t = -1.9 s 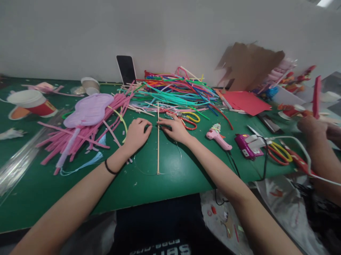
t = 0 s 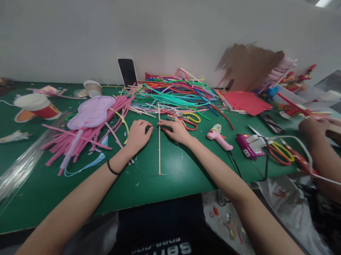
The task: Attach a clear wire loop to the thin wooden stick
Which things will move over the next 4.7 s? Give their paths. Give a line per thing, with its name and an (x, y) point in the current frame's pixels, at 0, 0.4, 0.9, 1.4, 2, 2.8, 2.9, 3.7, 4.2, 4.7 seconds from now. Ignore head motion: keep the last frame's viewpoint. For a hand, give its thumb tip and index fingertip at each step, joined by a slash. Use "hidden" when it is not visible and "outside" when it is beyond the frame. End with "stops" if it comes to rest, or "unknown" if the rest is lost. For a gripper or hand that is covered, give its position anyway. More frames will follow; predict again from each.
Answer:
left hand: (152, 128)/(152, 129) (152, 128)/(152, 129) (152, 128)/(152, 129) (152, 128)/(152, 129) (151, 127)/(152, 128) (152, 127)/(152, 129) (152, 127)/(152, 129) (152, 127)/(152, 129) (159, 119)/(162, 117) (160, 125)/(163, 122)
right hand: (165, 129)/(157, 124) (165, 129)/(157, 124) (165, 129)/(157, 124) (164, 129)/(157, 125) (166, 130)/(157, 124) (167, 128)/(162, 123) (167, 127)/(163, 122) (165, 128)/(164, 128) stops

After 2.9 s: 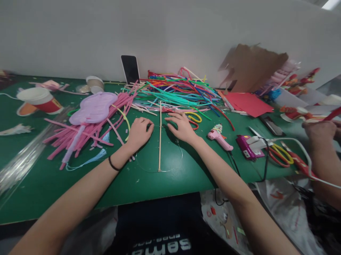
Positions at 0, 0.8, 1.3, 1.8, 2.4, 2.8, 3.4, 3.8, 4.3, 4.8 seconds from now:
left hand: (153, 125)/(153, 127) (153, 125)/(153, 127) (160, 117)/(164, 115) (162, 123)/(164, 120) (163, 123)/(165, 120) (165, 126)/(163, 122) (163, 125)/(162, 122) (162, 120)/(162, 122) (164, 127)/(162, 122) (164, 127)/(162, 122)
right hand: (169, 125)/(164, 121) (166, 126)/(165, 126) (166, 126)/(165, 126) (166, 126)/(165, 126) (165, 126)/(165, 126) (165, 126)/(165, 126) (166, 126)/(166, 126) (166, 126)/(167, 126) (166, 125)/(166, 125) (165, 175)/(158, 169)

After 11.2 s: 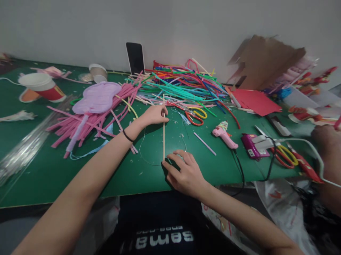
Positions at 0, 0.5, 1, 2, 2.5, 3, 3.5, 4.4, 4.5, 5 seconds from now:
right hand: (169, 171)/(163, 163) (170, 170)/(163, 164) (172, 170)/(164, 164) (166, 164)/(164, 165) (161, 180)/(163, 165) (160, 180)/(163, 167) (166, 165)/(164, 166) stops

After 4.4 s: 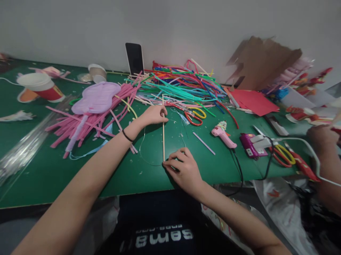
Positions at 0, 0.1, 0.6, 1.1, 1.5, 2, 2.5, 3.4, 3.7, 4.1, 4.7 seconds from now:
left hand: (167, 121)/(166, 117) (167, 121)/(166, 117) (168, 122)/(166, 117) (166, 112)/(166, 116) (166, 119)/(167, 116) (162, 123)/(168, 116) (162, 123)/(168, 117) (162, 123)/(168, 114) (160, 122)/(161, 115) (158, 121)/(157, 123) (158, 121)/(158, 123)
right hand: (166, 164)/(163, 166) (166, 164)/(163, 166) (166, 163)/(165, 166) (165, 170)/(161, 165) (174, 134)/(171, 131) (170, 122)/(170, 123) (170, 124)/(169, 125) (169, 122)/(169, 124) (167, 123)/(169, 124) (166, 121)/(160, 117) (165, 121)/(160, 118)

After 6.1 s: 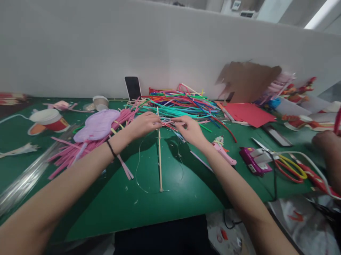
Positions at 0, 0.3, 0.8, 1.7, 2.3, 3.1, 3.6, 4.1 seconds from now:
thin wooden stick with wire loop: (159, 149) (155, 130) (161, 77) (158, 110) (154, 110) (152, 108) (155, 111) (155, 113)
left hand: (159, 127)/(162, 130) (141, 111)/(146, 114) (143, 120)/(143, 119) (159, 142)/(157, 141) (158, 141)/(156, 141) (138, 127)/(142, 126) (138, 127)/(139, 130) (139, 129)/(141, 131)
right hand: (176, 123)/(171, 121) (214, 105)/(210, 99) (202, 116)/(199, 109) (160, 123)/(157, 124) (158, 123)/(154, 122) (146, 135)/(147, 131) (146, 138)/(147, 135) (146, 138)/(147, 136)

